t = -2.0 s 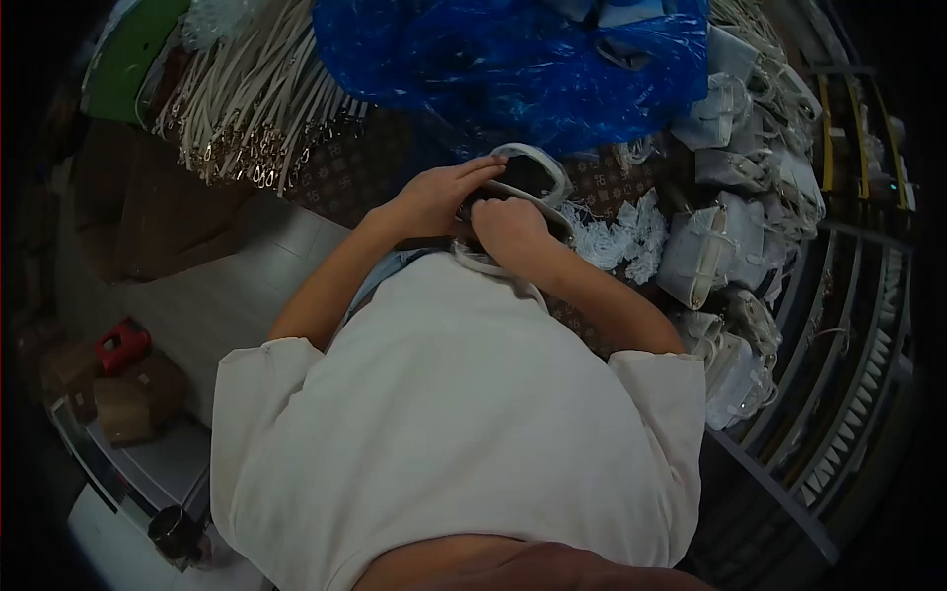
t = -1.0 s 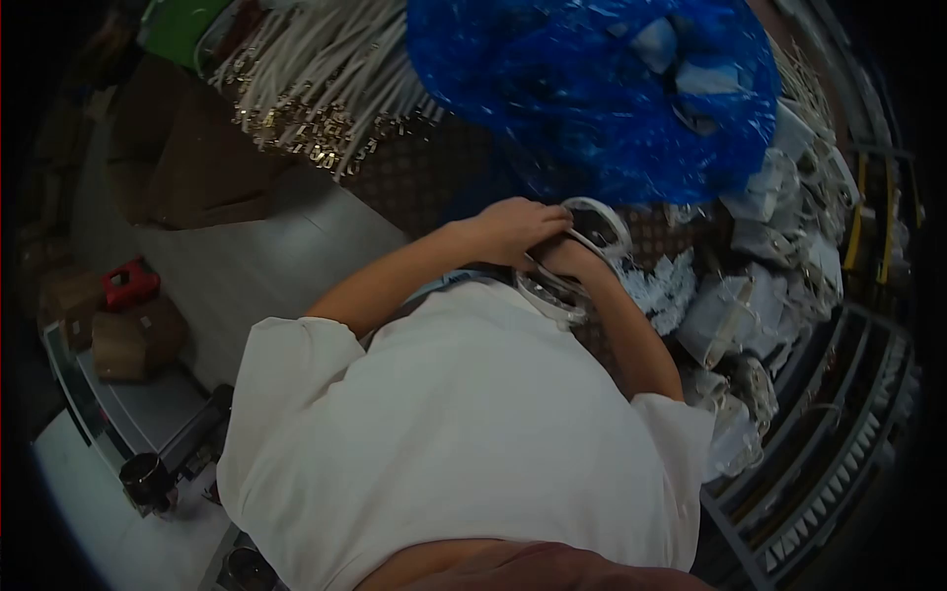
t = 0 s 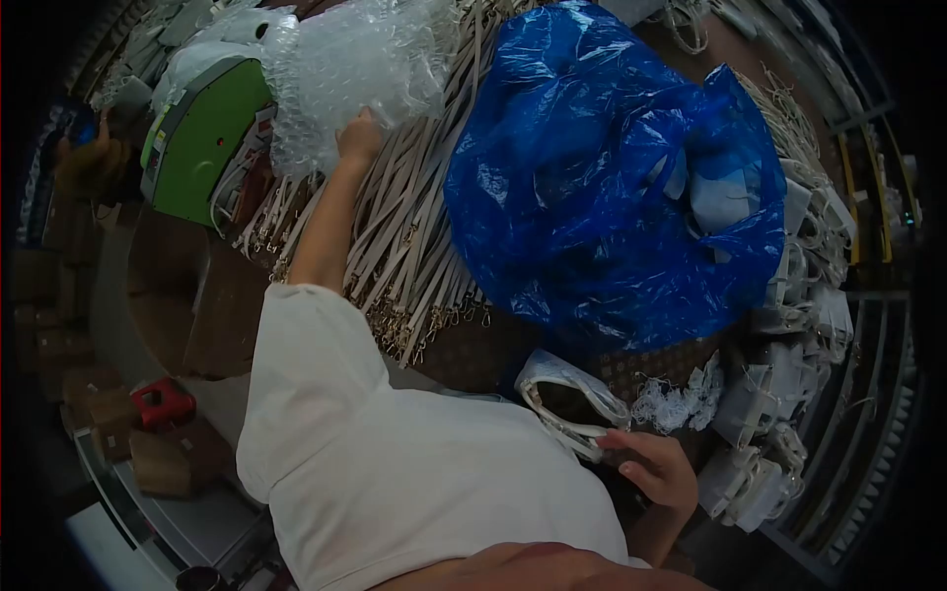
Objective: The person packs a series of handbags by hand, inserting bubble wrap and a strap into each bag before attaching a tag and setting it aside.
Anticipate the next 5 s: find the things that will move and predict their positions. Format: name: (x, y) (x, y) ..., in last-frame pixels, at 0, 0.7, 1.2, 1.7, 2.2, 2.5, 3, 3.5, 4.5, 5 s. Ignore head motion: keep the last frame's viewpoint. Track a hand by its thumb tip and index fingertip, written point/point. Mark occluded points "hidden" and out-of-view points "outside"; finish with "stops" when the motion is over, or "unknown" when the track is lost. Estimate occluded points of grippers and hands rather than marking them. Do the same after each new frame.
white handbag: (571, 403) (611, 483) (611, 483) (611, 483) (611, 483) (595, 438) (592, 423) (589, 430) (595, 432) (594, 441)
clear bubble wrap sheet: hidden (539, 424) (593, 408) (596, 360) (670, 408) (708, 421) (549, 399) (555, 409) hidden hidden
left hand: (369, 129)/(364, 111) (524, 443)/(555, 377) (541, 402)/(535, 366) (564, 366)/(556, 357) (624, 466)/(646, 427) (576, 441)/(588, 415) (554, 432)/(587, 387) (554, 421)/(579, 401) (545, 435)/(555, 430) (542, 458)/(544, 454)
right hand: (621, 464)/(613, 432) (621, 431)/(610, 347) (639, 426)/(635, 395) (619, 370)/(647, 358) (620, 423)/(684, 382) (687, 445)/(721, 421) (568, 402)/(570, 388) (565, 420)/(563, 411) (555, 434)/(545, 413) (552, 437)/(554, 423)

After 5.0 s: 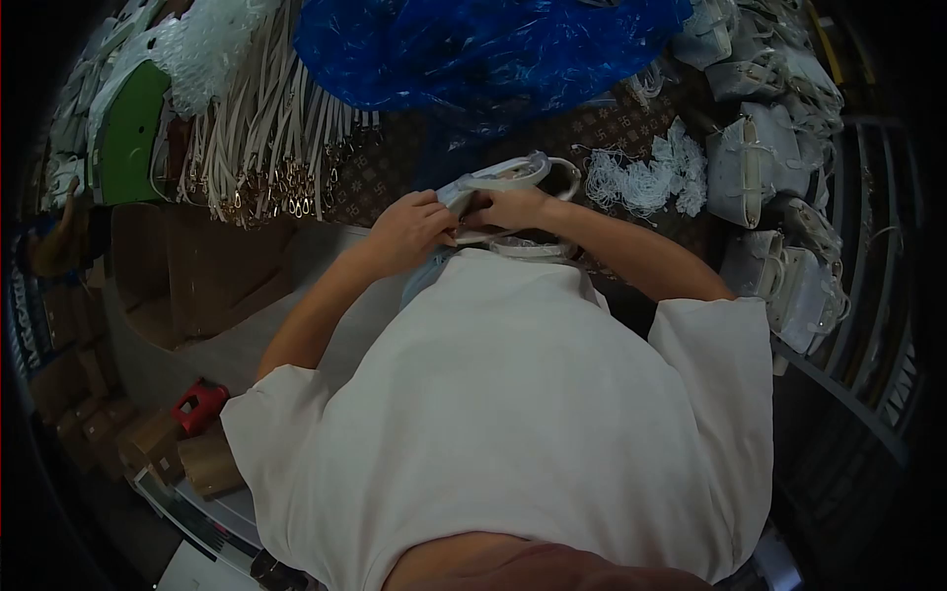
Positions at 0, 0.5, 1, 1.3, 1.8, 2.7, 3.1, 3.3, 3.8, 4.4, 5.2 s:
white handbag: (511, 204) (514, 174) (523, 185) (524, 177) (466, 124) stops
dark hang tag: hidden hidden hidden hidden hidden hidden hidden hidden (657, 198) (663, 152) (578, 183)
white tag string: hidden hidden hidden hidden hidden (663, 214) (681, 242) (678, 239) (665, 229) (686, 218) (622, 171)
left hand: (450, 240)/(447, 232) (475, 234)/(471, 226) (488, 232)/(484, 223) (486, 225)/(480, 217) (467, 209)/(470, 200) (499, 149)/(510, 121) (644, 228)/(667, 216) (619, 203)/(643, 194) (639, 204)/(655, 197) (652, 144)/(649, 139) (572, 186)/(572, 173)
right hand: (466, 220)/(472, 209) (500, 184)/(503, 177) (505, 198)/(498, 192) (522, 201)/(525, 187) (601, 128)/(605, 129) (686, 196)/(684, 195) (705, 269)/(704, 267) (705, 271)/(710, 268) (675, 246)/(683, 242) (713, 218)/(707, 214) (608, 169)/(612, 169)

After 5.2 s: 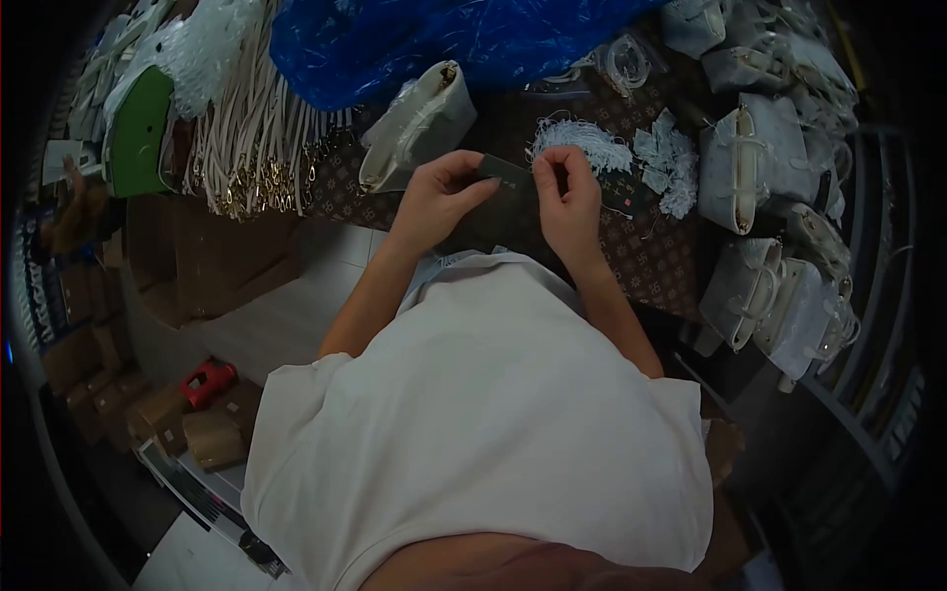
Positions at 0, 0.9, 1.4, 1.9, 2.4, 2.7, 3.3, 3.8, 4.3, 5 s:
dark hang tag: (502, 182) (389, 186) (402, 194) (417, 204) (418, 194) (401, 199) hidden hidden hidden hidden
white tag string: (550, 167) (411, 178) (409, 173) (423, 175) (422, 172) (404, 179) (411, 154) (412, 158) (420, 174) (406, 178)
left hand: (493, 186)/(496, 172) (392, 194)/(394, 172) (397, 194)/(400, 170) (403, 183)/(408, 174) (409, 184)/(405, 177) (392, 183)/(386, 178) (388, 160)/(392, 143) (381, 192)/(384, 189) (416, 204)/(423, 206) (409, 189)/(418, 188)
right hand: (533, 165)/(539, 165) (406, 177)/(408, 180) (411, 178)/(416, 181) (412, 183)/(427, 174) (429, 179)/(428, 162) (414, 177)/(409, 165) (420, 141)/(422, 134) (432, 143)/(433, 144) (452, 179)/(448, 180) (421, 200)/(426, 189)

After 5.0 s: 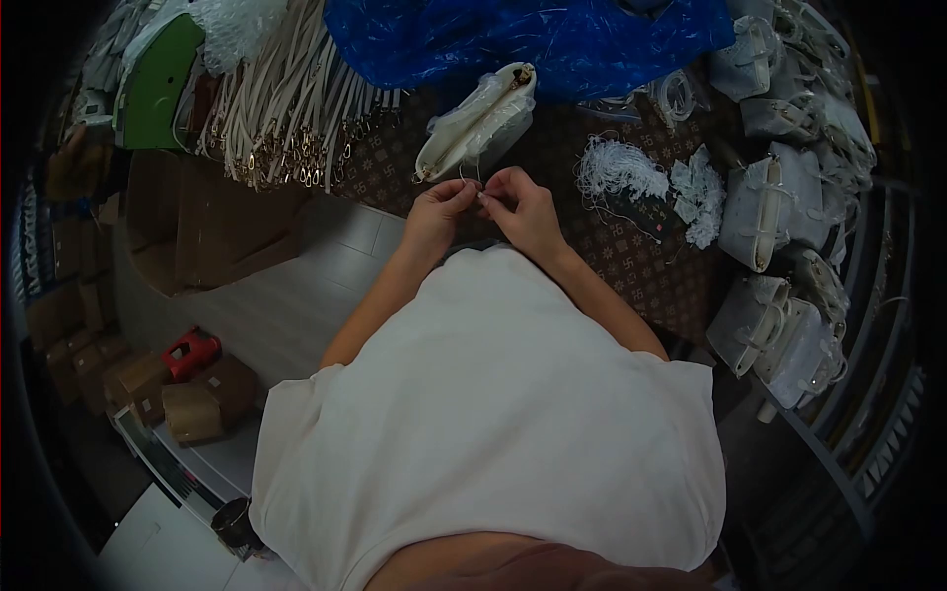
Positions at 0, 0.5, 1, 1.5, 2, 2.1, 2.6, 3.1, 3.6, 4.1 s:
white handbag: (478, 123) (478, 123) (478, 123) (481, 132) (798, 170) (837, 196) (825, 218) (823, 207) stops
large blue plastic bag: (528, 41) (528, 41) (528, 41) (528, 41) (528, 41) (528, 41) (528, 41) (541, 1) outside (550, 36)
white handbag: hidden hidden hidden hidden hidden hidden hidden hidden outside (531, 49)
left hand: (470, 185)/(477, 185) (472, 188)/(481, 185) (478, 190)/(483, 182) (438, 198)/(441, 195) (466, 188)/(467, 185) (477, 184)/(478, 180) (485, 170)/(485, 168) (506, 23)/(511, 7) outside outside
right hand: (483, 198)/(490, 187) (487, 195)/(495, 189) (492, 190)/(502, 186) (515, 127)/(513, 110) (835, 211)/(830, 217) (860, 239)/(853, 242) (833, 252)/(832, 272) (626, 48)/(619, 26) outside (584, 85)/(591, 50)

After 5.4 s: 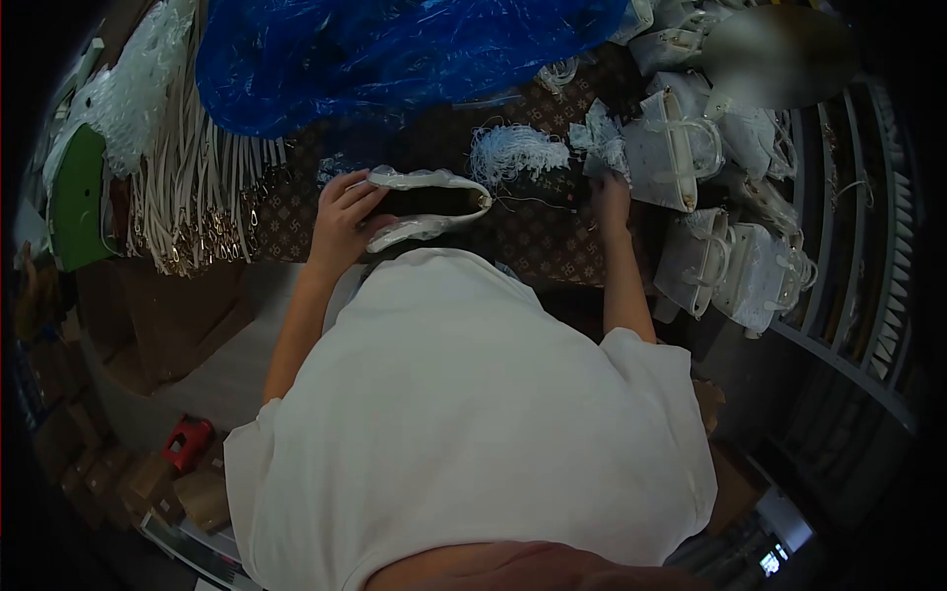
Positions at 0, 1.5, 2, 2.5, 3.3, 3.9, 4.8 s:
white handbag: (422, 204) (432, 201) (441, 205) (445, 190) (471, 198) (432, 209) (427, 208)
coiled strap in clear pouch: (558, 74) (562, 87) (584, 94) (393, 210) hidden hidden hidden
clear bubble wrap sheet: hidden hidden hidden hidden hidden (126, 115) (260, 219)
left hand: (388, 223)/(384, 180) (395, 215)/(396, 176) (410, 234)/(396, 175) (401, 231)/(383, 176) (410, 228)/(405, 182) (139, 139)/(130, 130) (206, 184)/(214, 181)
right hand: (597, 178)/(597, 172) (542, 75)/(553, 62) (620, 114)/(620, 94) (414, 206)/(407, 192) (434, 219)/(440, 210) (375, 192)/(383, 190) (297, 185)/(302, 177)

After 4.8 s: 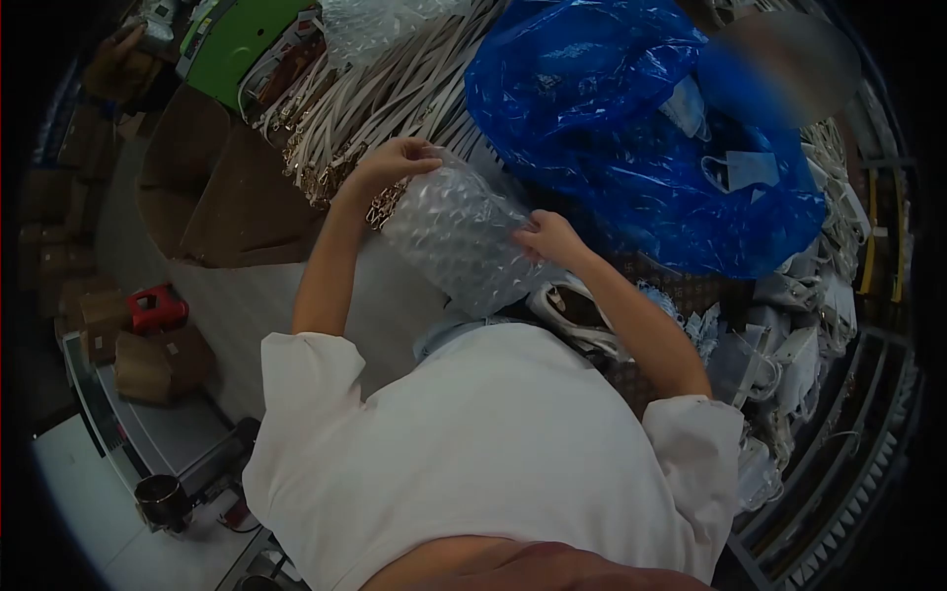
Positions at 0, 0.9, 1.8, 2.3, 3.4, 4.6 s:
white handbag: (577, 318) (577, 318) (577, 318) (608, 301) (574, 323) (549, 322)
clear bubble wrap sheet: (462, 233) (494, 235) (655, 284) (597, 338) hidden hidden
left hand: (441, 162)/(441, 162) (416, 224)/(434, 167) (628, 294)/(629, 269) (581, 336)/(617, 277) (550, 313)/(560, 309) (511, 364)/(516, 357)
right hand: (514, 234)/(515, 227) (550, 243)/(533, 213) (661, 319)/(693, 263) (620, 366)/(632, 345) (559, 320)/(556, 307) (558, 342)/(563, 330)

